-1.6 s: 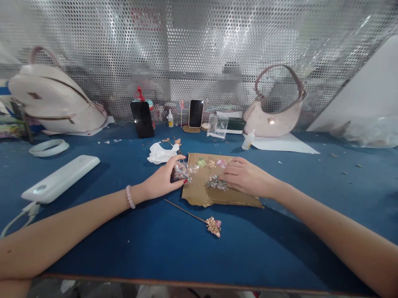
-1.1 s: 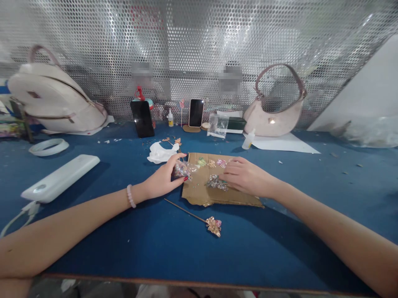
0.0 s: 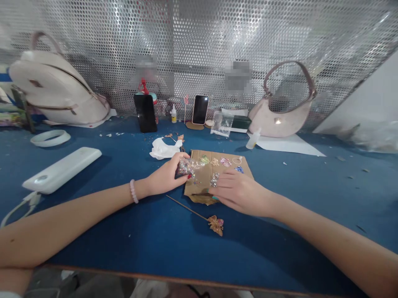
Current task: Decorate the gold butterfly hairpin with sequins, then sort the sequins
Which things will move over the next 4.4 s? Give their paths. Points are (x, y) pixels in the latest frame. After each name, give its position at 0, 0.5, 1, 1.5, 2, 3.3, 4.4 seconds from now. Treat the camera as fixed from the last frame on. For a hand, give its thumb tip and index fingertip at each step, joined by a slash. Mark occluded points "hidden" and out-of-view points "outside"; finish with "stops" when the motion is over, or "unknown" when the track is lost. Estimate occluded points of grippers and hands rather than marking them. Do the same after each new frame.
metal tweezers: (205, 195) (204, 192) (204, 195) (205, 193) (205, 195) (206, 194) (218, 188)
left hand: (188, 175)/(189, 158) (189, 176)/(191, 155) (189, 175)/(190, 149) (189, 176)/(189, 147) (189, 175)/(190, 148) (189, 176)/(193, 152) (188, 177)/(192, 153)
right hand: (216, 194)/(213, 196) (214, 193)/(209, 194) (213, 195)/(208, 197) (214, 193)/(209, 194) (214, 195)/(210, 196) (218, 194)/(212, 195) (229, 191)/(220, 190)

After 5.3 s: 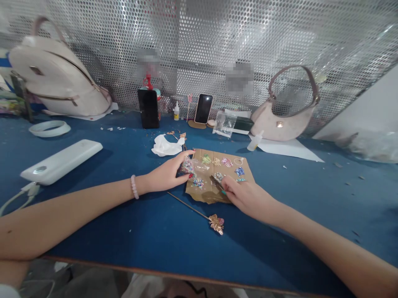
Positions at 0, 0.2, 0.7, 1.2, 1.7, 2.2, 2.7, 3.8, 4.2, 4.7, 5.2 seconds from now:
small clear plastic bag of mixed sequins: (189, 167) (189, 167) (189, 167) (189, 166) (189, 167) (189, 166) (189, 166) (190, 167) (189, 167) (188, 165) (184, 159)
metal tweezers: (219, 185) (217, 191) (221, 188) (222, 188) (223, 192) (223, 193) (221, 189) (217, 186) stops
left hand: (190, 175)/(196, 152) (190, 175)/(196, 152) (190, 175)/(196, 153) (190, 176)/(196, 153) (191, 176)/(196, 153) (190, 175)/(197, 153) (191, 176)/(196, 153) (191, 176)/(197, 152) (191, 176)/(198, 153) (190, 175)/(195, 149) (189, 169)/(186, 142)
right hand: (230, 190)/(227, 192) (229, 195)/(228, 199) (233, 193)/(231, 198) (233, 193)/(234, 197) (235, 198)/(235, 201) (235, 200)/(237, 203) (233, 196)/(235, 199) (229, 191)/(226, 191) (229, 193)/(226, 193) (229, 194)/(228, 195) (229, 196)/(228, 196)

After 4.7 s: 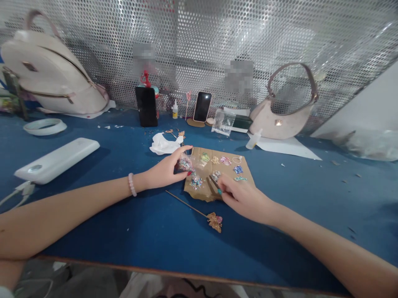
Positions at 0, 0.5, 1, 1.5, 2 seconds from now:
small clear plastic bag of mixed sequins: (186, 163) (182, 157) (178, 149) (173, 129) (198, 112)
left hand: (188, 174)/(193, 147) (187, 167)/(184, 141) (177, 154)/(180, 147) (171, 126)/(171, 127) (194, 116)/(194, 111)

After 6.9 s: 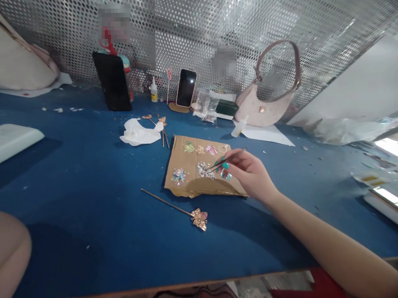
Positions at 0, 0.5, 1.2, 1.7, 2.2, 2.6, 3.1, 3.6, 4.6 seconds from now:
metal tweezers: (224, 161) (213, 160) (213, 161) (217, 166) stops
right hand: (223, 164)/(223, 161) (213, 166)/(209, 164) (213, 167)/(208, 165) (216, 173)/(210, 171) stops

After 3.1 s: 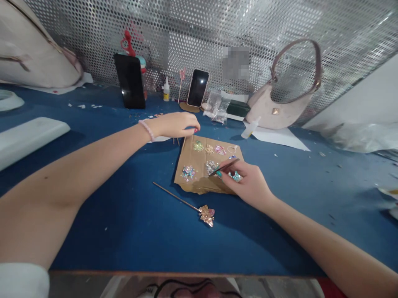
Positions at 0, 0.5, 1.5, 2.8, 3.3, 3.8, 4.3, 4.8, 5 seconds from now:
metal tweezers: (225, 166) (224, 167) (226, 166) (248, 171) (218, 177) (215, 177) (216, 177) (256, 154) (254, 154)
left hand: (196, 131)/(199, 131) (194, 152)/(209, 133) (178, 157)/(194, 131) unknown
right hand: (224, 172)/(218, 171) (224, 173)/(218, 171) (226, 172)/(220, 170) (242, 175)/(240, 172) (216, 178)/(209, 181) (214, 178)/(207, 181) (216, 177)/(209, 180) (252, 158)/(248, 158) (252, 158)/(247, 160)

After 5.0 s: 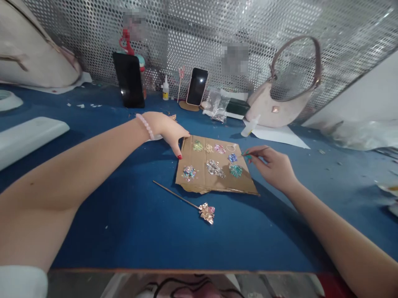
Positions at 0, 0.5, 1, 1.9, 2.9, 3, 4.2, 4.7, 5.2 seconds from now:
metal tweezers: (254, 152) (251, 154) (252, 153) (253, 155) (223, 169) (222, 169) (224, 170) (241, 155) (253, 144)
right hand: (252, 156)/(246, 158) (250, 157)/(245, 157) (251, 155)/(246, 156) (252, 156)/(247, 158) (217, 171)/(212, 170) stops

